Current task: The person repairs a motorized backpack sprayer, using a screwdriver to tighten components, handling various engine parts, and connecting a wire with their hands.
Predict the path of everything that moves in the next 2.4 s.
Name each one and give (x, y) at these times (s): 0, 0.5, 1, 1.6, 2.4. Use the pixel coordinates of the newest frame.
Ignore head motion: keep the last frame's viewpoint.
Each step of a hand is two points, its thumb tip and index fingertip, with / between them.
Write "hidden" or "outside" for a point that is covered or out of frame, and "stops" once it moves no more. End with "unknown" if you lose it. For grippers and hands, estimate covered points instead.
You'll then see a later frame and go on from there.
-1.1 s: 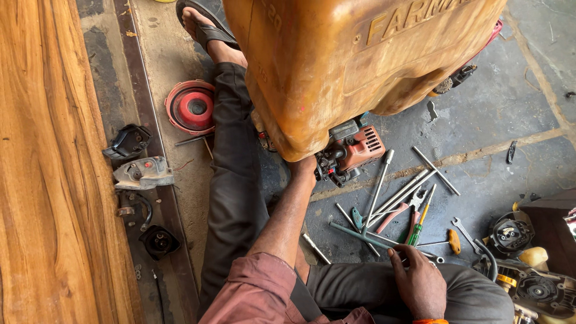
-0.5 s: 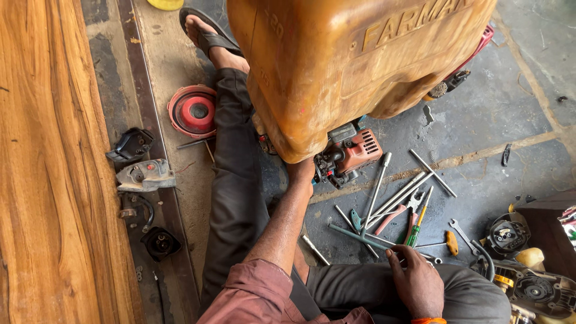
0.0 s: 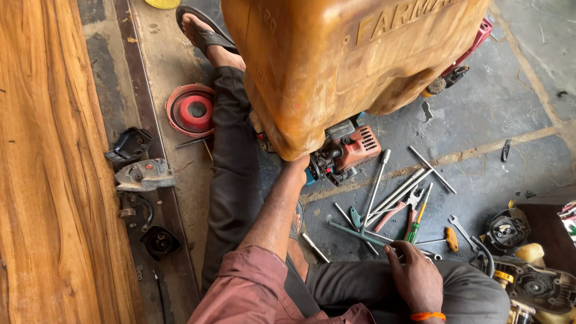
left hand: (308, 137)/(291, 136) (313, 147)/(299, 137) (321, 170)/(319, 159) (342, 148)/(328, 157) (312, 175)/(301, 164)
right hand: (387, 249)/(394, 247) (387, 249)/(394, 246) (332, 181)/(330, 164) (326, 169)/(317, 167) (351, 182)/(346, 169)

